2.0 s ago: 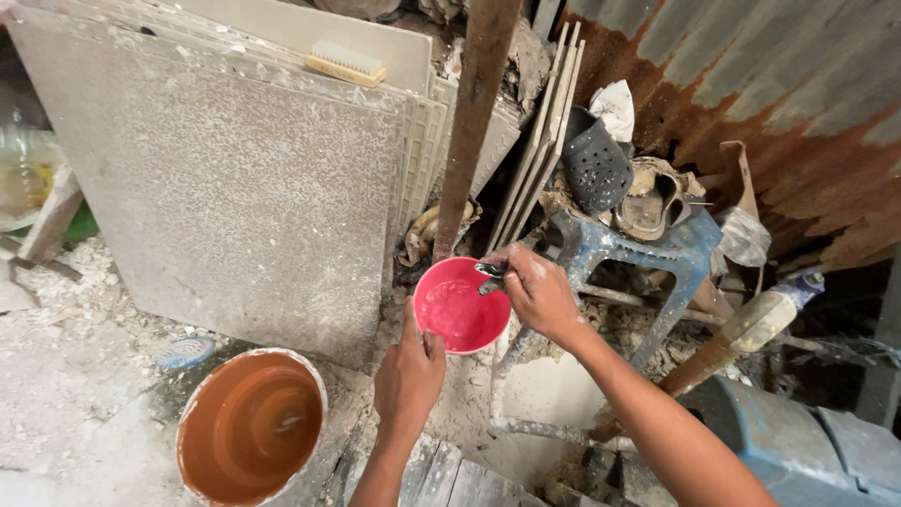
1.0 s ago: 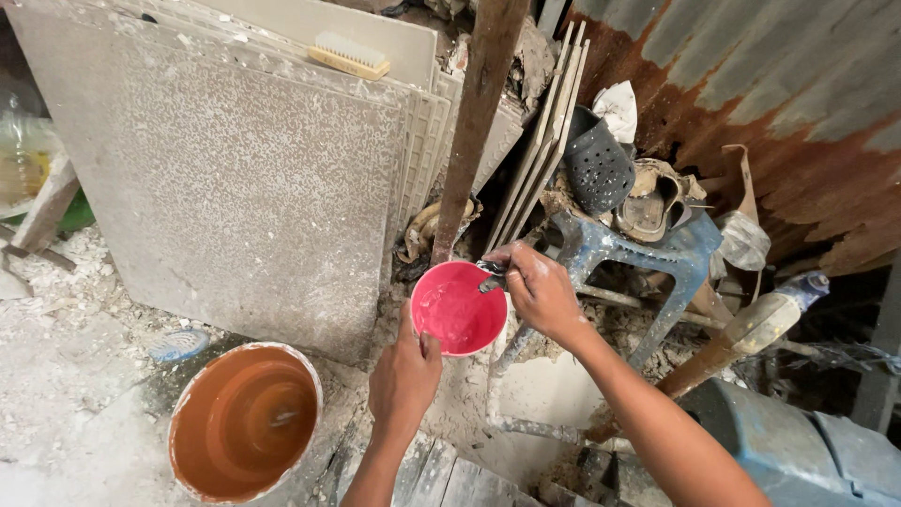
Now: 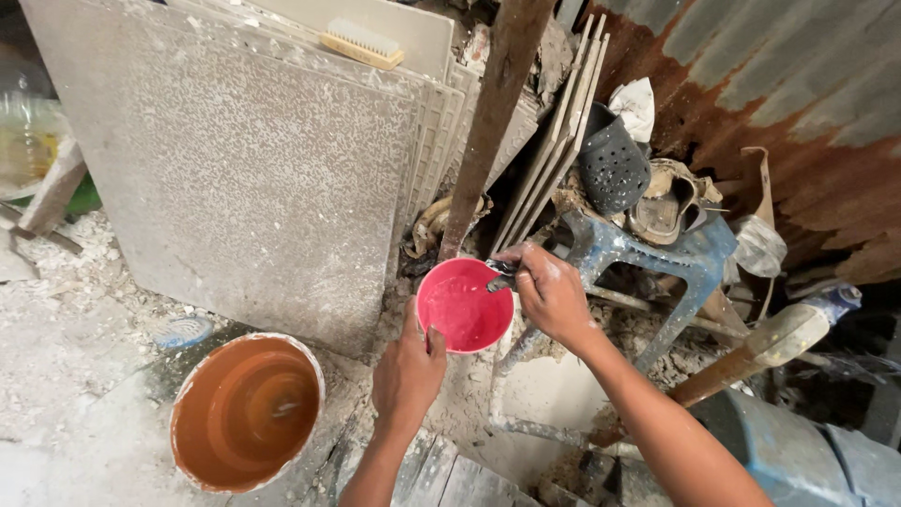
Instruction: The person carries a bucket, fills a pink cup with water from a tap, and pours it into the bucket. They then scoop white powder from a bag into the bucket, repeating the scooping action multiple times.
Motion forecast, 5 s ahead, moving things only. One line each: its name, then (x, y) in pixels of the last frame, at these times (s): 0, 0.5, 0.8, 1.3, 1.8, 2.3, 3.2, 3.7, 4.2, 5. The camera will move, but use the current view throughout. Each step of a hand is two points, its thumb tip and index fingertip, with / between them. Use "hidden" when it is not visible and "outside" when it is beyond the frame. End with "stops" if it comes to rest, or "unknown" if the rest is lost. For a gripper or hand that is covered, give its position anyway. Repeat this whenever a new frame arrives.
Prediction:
pink plastic cup with handle: (465, 306) (466, 306) (466, 307) (468, 304) (483, 297) (476, 302) (472, 308) stops
metal tap handle: (503, 268) (504, 266) (502, 265) (504, 264) (515, 257) (513, 251) (510, 255) stops
left hand: (437, 330)/(406, 296) (437, 332)/(407, 298) (437, 333)/(408, 296) (440, 325)/(410, 291) (447, 302)/(437, 279) (444, 318)/(425, 292) (441, 332)/(418, 302) stops
right hand: (523, 269)/(503, 256) (526, 270)/(504, 258) (525, 268)/(504, 257) (527, 269)/(505, 253) (536, 257)/(517, 247) (533, 254)/(515, 240) (530, 258)/(510, 244) stops

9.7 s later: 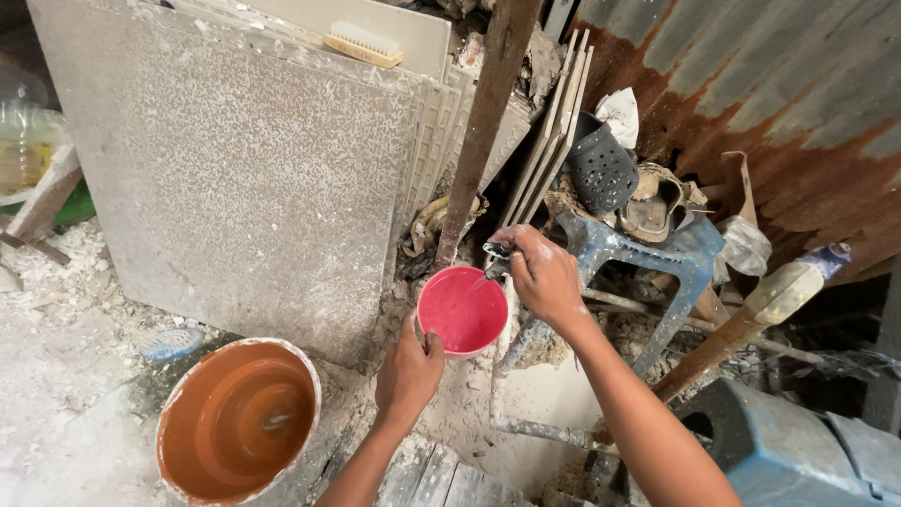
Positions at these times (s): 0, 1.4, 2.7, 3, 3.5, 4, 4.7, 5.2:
pink plastic cup with handle: (463, 311) (467, 311) (334, 358) (245, 403) (239, 421) (218, 392) (460, 290) (460, 283)
metal tap handle: (498, 249) (499, 253) (540, 252) (540, 252) (540, 252) (540, 252) (511, 249) (499, 238)
left hand: (434, 334)/(412, 310) (441, 337)/(417, 311) (296, 394)/(274, 372) (217, 437)/(190, 421) (245, 449)/(197, 422) (212, 453)/(210, 439) (442, 322)/(434, 337) (450, 325)/(443, 328)
right hand: (520, 252)/(499, 237) (524, 248)/(502, 241) (471, 313)/(460, 330) (339, 422)/(330, 424) (308, 423)/(308, 426) (379, 394)/(366, 387) (514, 264)/(514, 244) (507, 244)/(530, 246)

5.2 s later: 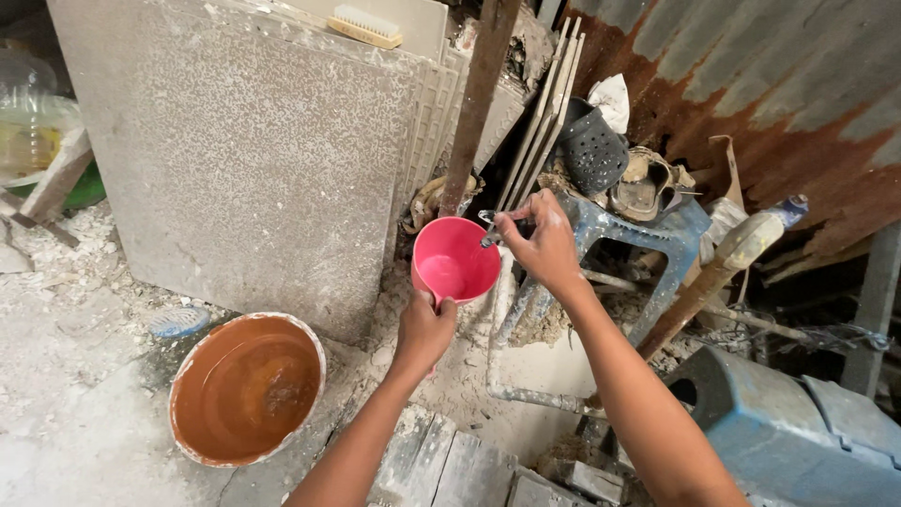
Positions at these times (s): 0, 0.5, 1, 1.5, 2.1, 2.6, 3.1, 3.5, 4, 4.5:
pink plastic cup with handle: (456, 259) (455, 269) (453, 271) (446, 276) stops
left hand: (447, 299)/(440, 303) (445, 305)/(442, 322) (440, 305)/(432, 320) (429, 304)/(421, 318) (421, 307)/(406, 318) (421, 311)/(409, 324) (421, 310)/(408, 321) (419, 309)/(409, 322) stops
right hand: (501, 220)/(522, 222) (517, 217)/(494, 207) stops

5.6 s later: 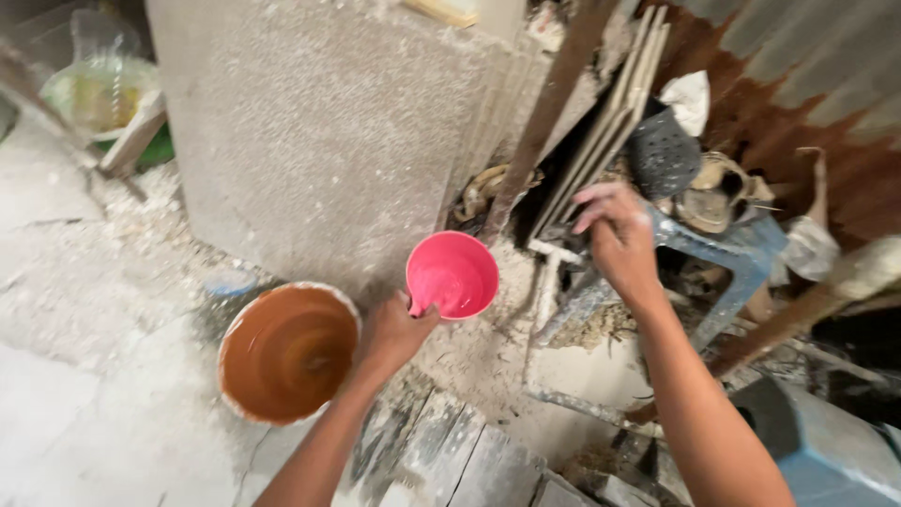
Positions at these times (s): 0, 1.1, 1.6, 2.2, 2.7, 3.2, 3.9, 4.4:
pink plastic cup with handle: (452, 276) (216, 287) (375, 88) outside outside outside hidden hidden
orange bucket: (290, 353) (290, 353) (290, 353) (290, 353) (301, 363) (268, 350) outside hidden
left hand: (436, 308)/(412, 313) (204, 356)/(200, 344) (329, 188)/(335, 165) (458, 24)/outside (238, 369)/(237, 389) (140, 431)/(151, 466) outside unknown
right hand: (598, 222)/(582, 231) (398, 342)/(390, 339) (503, 327)/(485, 318) (455, 327)/(445, 324) (329, 317)/(355, 322) (361, 265)/(388, 279) outside outside

